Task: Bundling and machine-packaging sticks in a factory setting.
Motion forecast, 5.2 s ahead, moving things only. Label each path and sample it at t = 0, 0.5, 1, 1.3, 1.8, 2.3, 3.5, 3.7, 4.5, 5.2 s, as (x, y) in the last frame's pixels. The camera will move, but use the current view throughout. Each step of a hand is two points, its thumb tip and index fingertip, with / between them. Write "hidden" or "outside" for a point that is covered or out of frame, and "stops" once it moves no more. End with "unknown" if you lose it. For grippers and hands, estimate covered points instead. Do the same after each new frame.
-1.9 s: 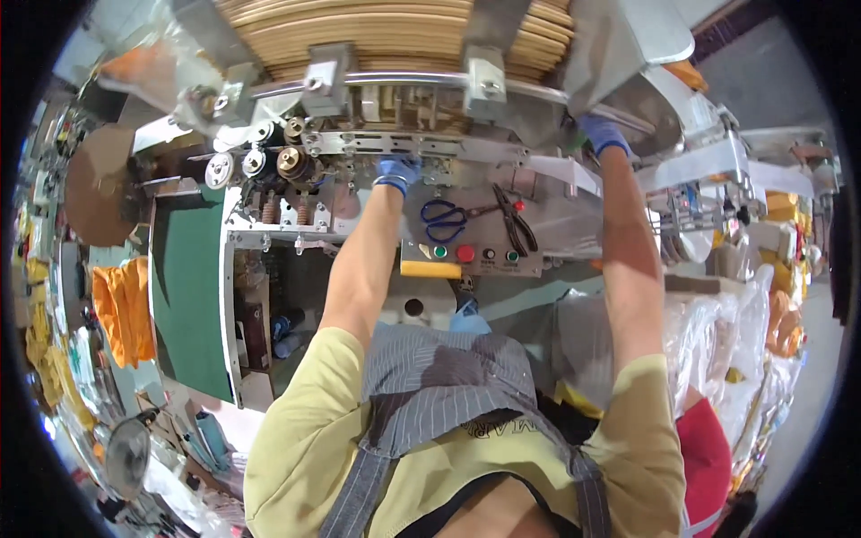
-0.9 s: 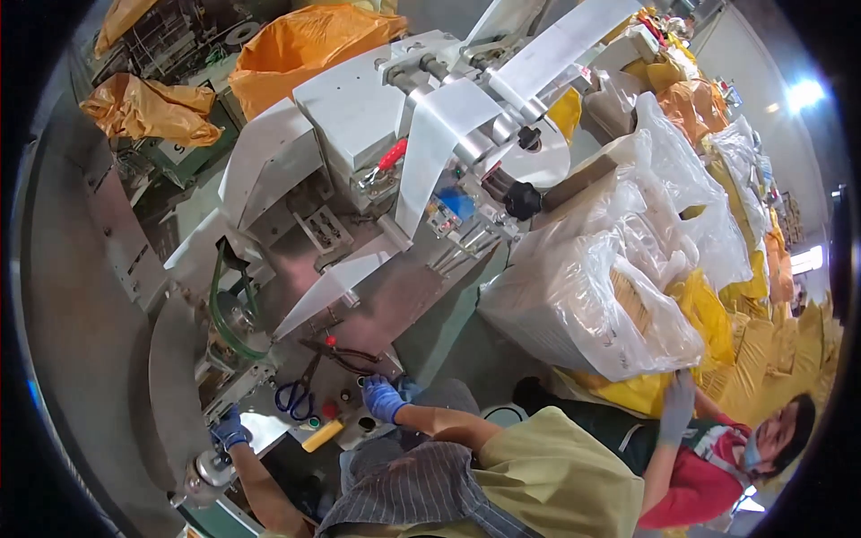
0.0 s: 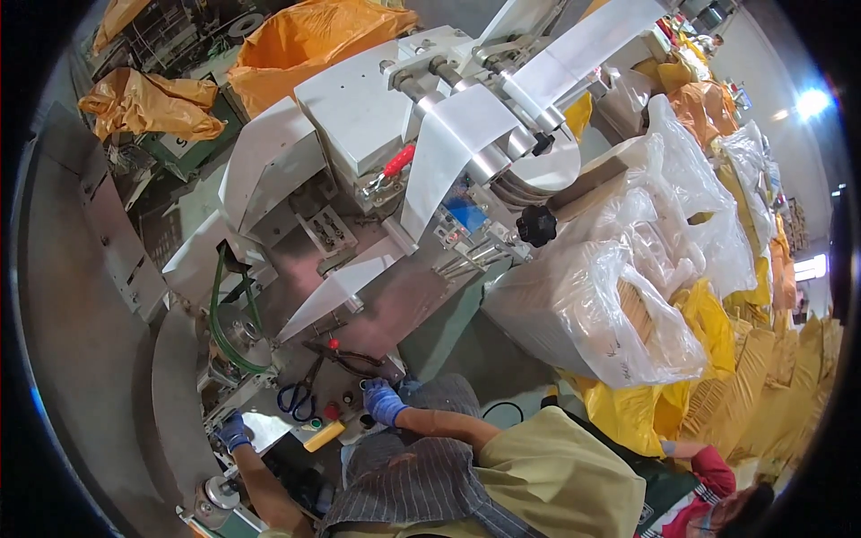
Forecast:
left hand: (234, 408)/(225, 407) (236, 402)/(229, 402) (234, 405)/(226, 403) (235, 404)/(229, 403) (237, 396)/(229, 397) (238, 408)/(226, 405) (239, 395)/(232, 395) (298, 397)/(300, 395) (472, 200)/(473, 209) (475, 201)/(473, 212)
right hand: (374, 402)/(373, 394) (374, 399)/(371, 387) (374, 397)/(369, 384) (377, 400)/(369, 385) (381, 400)/(371, 380) (418, 347)/(419, 339) (384, 396)/(380, 385) (465, 312)/(463, 311) (500, 201)/(492, 213) (486, 207)/(492, 214)

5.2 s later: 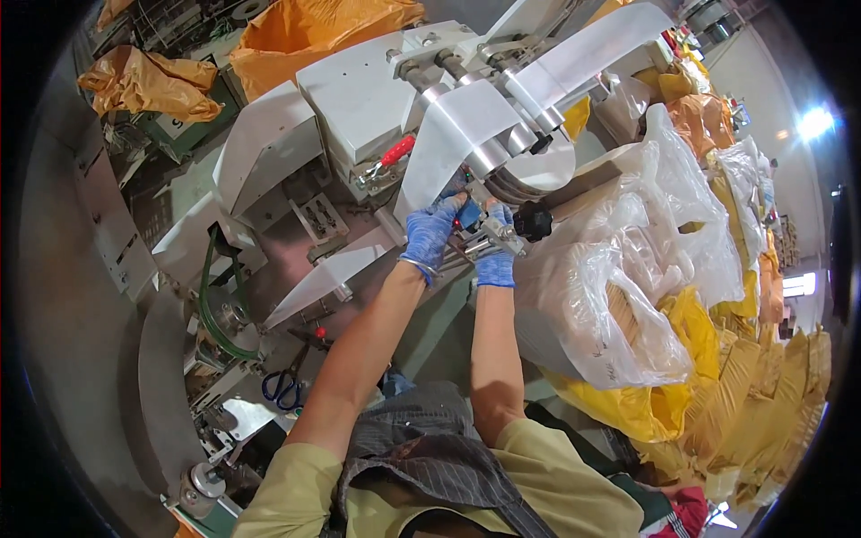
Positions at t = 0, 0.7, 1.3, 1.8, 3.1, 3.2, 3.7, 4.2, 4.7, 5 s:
left hand: (464, 194)/(462, 205) (287, 417)/(276, 411) (228, 379)/(212, 363) (214, 350)/(219, 349) (220, 352)/(214, 347) (222, 352)/(219, 349) (221, 360)/(222, 355) (225, 365)/(225, 359) (231, 376)/(229, 367) (231, 374)/(230, 361)
right hand: (475, 201)/(480, 208) (335, 407)/(335, 396) (324, 415)/(315, 394) (325, 414)/(313, 390) (328, 416)/(314, 392) (328, 416)/(315, 392) (332, 419)/(316, 393) (332, 418)/(313, 392) (338, 413)/(316, 387) (338, 415)/(316, 389)

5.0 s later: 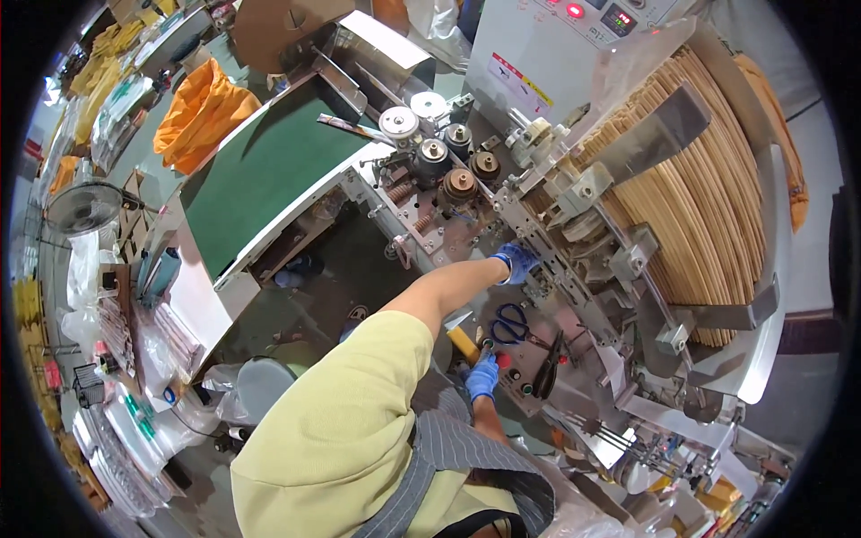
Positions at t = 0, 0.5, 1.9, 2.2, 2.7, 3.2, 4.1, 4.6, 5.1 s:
loose bunch of printed chopstick sleeves: hidden hidden (328, 121) (275, 197) (257, 211) (247, 223) (248, 195) (240, 207) (218, 223)
left hand: (522, 267)/(530, 264) (421, 315)/(425, 281) (249, 212)/(238, 201) (276, 181)/(277, 184) (260, 192)/(262, 198) (253, 203)/(256, 210) (263, 175)/(260, 184) (252, 178)/(252, 187) (231, 204)/(230, 209)
right hand: (465, 367)/(492, 345) (431, 338)/(442, 315) (322, 137)/(323, 134) (285, 171)/(290, 161) outside (348, 100)/(354, 75) (344, 174)/(364, 155) (489, 361)/(504, 381) (525, 384)/(524, 387)

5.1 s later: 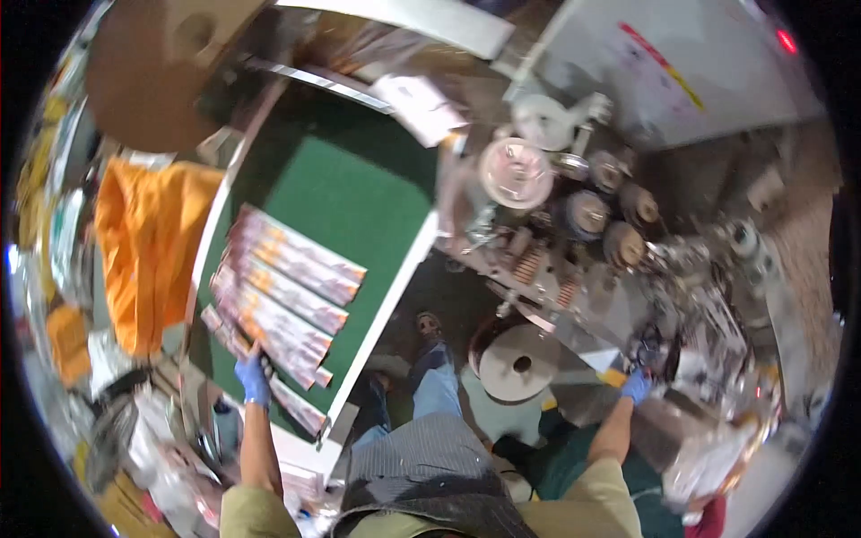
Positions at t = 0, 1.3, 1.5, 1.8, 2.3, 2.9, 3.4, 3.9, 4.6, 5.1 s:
loose bunch of printed chopstick sleeves: (262, 373) (301, 366) (304, 368) (296, 368) (280, 375) (313, 440) (370, 417) (324, 400) (309, 442) (338, 421)
bare wooden chopsticks: hidden hidden hidden hidden hidden hidden (346, 448) (258, 455) (246, 462) hidden
left hand: (260, 339)/(261, 344) (263, 367)/(266, 367) (267, 370)/(271, 368) (263, 372)/(263, 367) (259, 373)/(263, 366) (300, 427)/(314, 406) (339, 501)/(337, 460) (302, 525)/(289, 480) (292, 519)/(292, 492) (318, 530)/(322, 499)
right hand: (649, 366)/(645, 366) (273, 341)/(251, 327) (272, 338)/(252, 324) (264, 384)/(260, 378) (273, 361)/(275, 357) (285, 352)/(283, 325) (353, 432)/(348, 409) (329, 459)/(313, 440) outside unknown

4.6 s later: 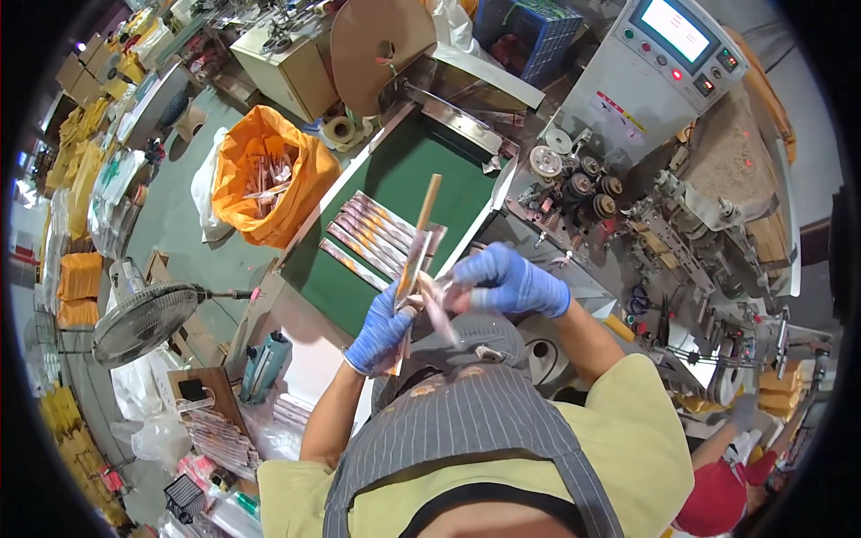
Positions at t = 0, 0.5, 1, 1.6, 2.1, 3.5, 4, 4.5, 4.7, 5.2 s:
loose bunch of printed chopstick sleeves: (417, 296) (432, 299) (454, 250) (261, 198) (270, 188) hidden hidden hidden hidden hidden
bare wooden chopsticks: (418, 235) (646, 174) hidden hidden hidden hidden hidden hidden hidden hidden
batch of wrapped chopsticks: (370, 237) (370, 237) (370, 237) (370, 237) (354, 273) (213, 426) (227, 430) hidden hidden hidden
single wrapped chopstick packet: hidden hidden hidden hidden hidden (395, 250) (413, 237) (359, 261) stops
left hand: (418, 308)/(427, 283) (433, 328)/(442, 301) (456, 265)/(458, 252) (271, 174)/(258, 150) (376, 276)/(359, 274) (209, 423)/(208, 430) (227, 425)/(226, 437) (242, 392)/(229, 403) (338, 322)/(304, 319) (375, 268)/(356, 253)
right hand: (467, 305)/(465, 296) (686, 164)/(679, 160) (789, 208)/(782, 195) (475, 230)/(470, 214) (374, 280)/(371, 282) (418, 256)/(422, 246) (433, 244)/(435, 237) (382, 285)/(389, 275) (416, 270)/(424, 243) (490, 107)/(477, 94)

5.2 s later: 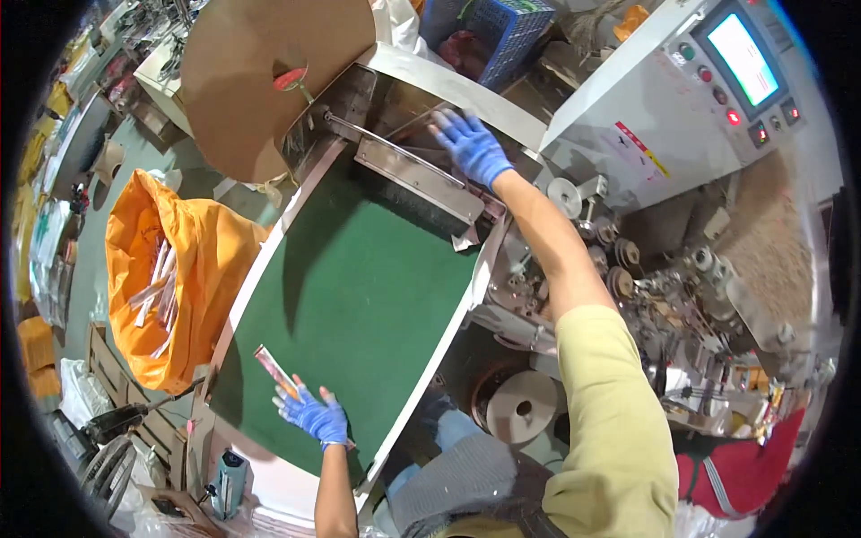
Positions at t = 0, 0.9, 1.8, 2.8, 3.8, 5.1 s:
bunch of bent chopstick wrappers: hidden (366, 353) (348, 411) (309, 471) (275, 532) hidden
small bunch of wrapped chopsticks: hidden (326, 305) (313, 339) (291, 339) (279, 451) outside
left hand: (321, 389)/(292, 375) (322, 387)/(295, 374) (347, 392)/(336, 386) (311, 459)/(311, 456) (270, 532)/(271, 527) outside
right hand: (458, 145)/(440, 124) (364, 333)/(361, 305) (352, 411)/(347, 398) (303, 358)/(305, 337) (296, 463)/(282, 451) (392, 537)/(396, 526)

